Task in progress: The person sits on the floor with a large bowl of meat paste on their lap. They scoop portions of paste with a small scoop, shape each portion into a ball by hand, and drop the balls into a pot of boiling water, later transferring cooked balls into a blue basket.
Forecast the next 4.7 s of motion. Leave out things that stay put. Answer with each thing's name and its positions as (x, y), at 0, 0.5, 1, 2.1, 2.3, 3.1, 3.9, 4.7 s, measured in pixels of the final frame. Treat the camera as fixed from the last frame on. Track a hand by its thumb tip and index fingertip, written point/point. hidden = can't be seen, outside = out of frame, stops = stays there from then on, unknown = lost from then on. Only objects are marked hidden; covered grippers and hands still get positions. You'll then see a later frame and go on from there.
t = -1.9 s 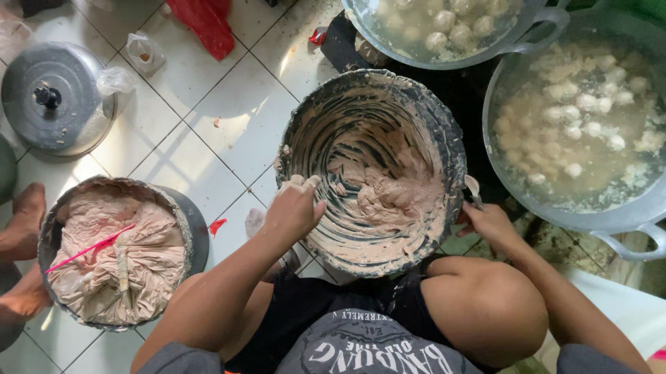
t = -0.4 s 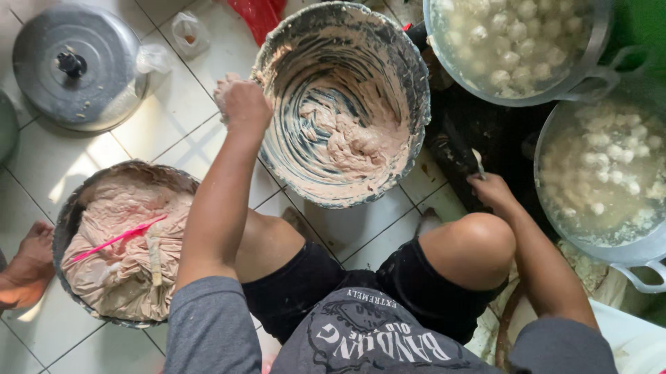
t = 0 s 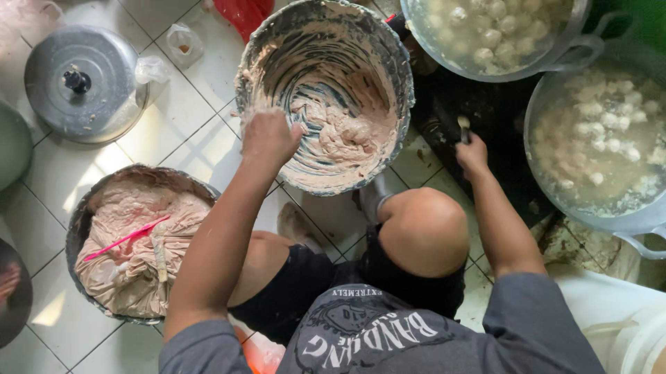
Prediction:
small metal spoon: (464, 128) (451, 98) hidden hidden hidden hidden hidden hidden
blue plastic basket: hidden hidden hidden outside outside outside outside (6, 131)
left hand: (296, 125)/(280, 122) (262, 158)/(245, 154) (311, 114)/(296, 111) (360, 144)/(350, 143) (350, 134)/(340, 136) (214, 219)/(201, 220) (82, 158)/(97, 162) (117, 137)/(127, 142)
right hand: (456, 136)/(460, 122) (426, 187)/(430, 175) (417, 231)/(417, 226) (502, 54)/(496, 48) outside (388, 71)/(384, 56) outside outside

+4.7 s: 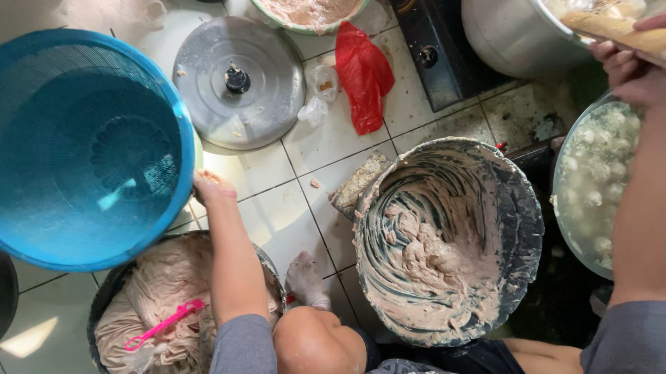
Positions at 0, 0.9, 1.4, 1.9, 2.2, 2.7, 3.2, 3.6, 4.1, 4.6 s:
wire skimmer with wooden handle: (604, 26) (579, 16) (599, 19) (604, 7) (597, 14) (347, 104) (162, 157) (190, 148) (211, 133) (539, 30)
left hand: (177, 152)/(185, 158) (424, 236)/(425, 227) (434, 249)/(429, 236) (433, 254)/(426, 241) (441, 263)/(432, 250) (455, 274)/(454, 271) (467, 268)/(469, 260) (470, 269)/(471, 262) (464, 267)/(464, 260) (445, 274)/(444, 269)
right hand: (628, 3)/(577, 21) (612, 23)/(571, 25) (647, 46)/(593, 40) (657, 58)/(596, 44) (662, 84)/(588, 70) (454, 148)/(372, 138) (215, 172)/(199, 178) (232, 188)/(227, 176) (288, 190)/(253, 133) (528, 131)/(527, 81)

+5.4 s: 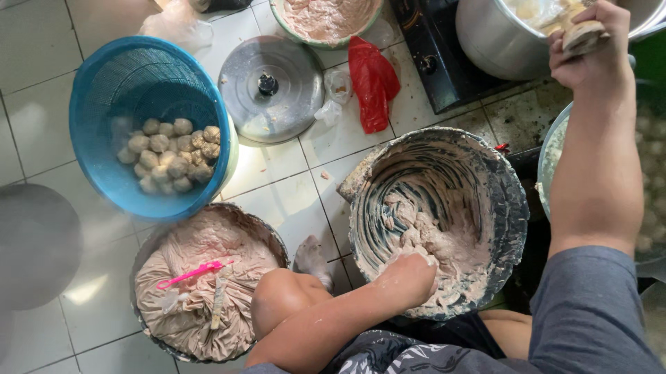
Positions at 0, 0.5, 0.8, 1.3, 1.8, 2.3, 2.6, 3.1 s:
wire skimmer with wooden handle: (564, 21) (571, 21) (599, 22) (652, 4) (390, 46) (193, 138) (179, 130) (381, 15)
left hand: (434, 284)/(428, 273) (433, 280)/(424, 272) (433, 275)/(422, 266) (439, 267)/(430, 261) (442, 267)/(443, 267) (451, 265)/(452, 263) (450, 266)/(450, 264) (438, 268)/(438, 266)
right hand: (581, 8)/(559, 8) (622, 16)/(572, 22) (655, 28)/(606, 35) outside/(645, 36) (517, 132)/(428, 112) (243, 193)/(237, 180) (256, 203)/(238, 162) (408, 103)/(397, 53)

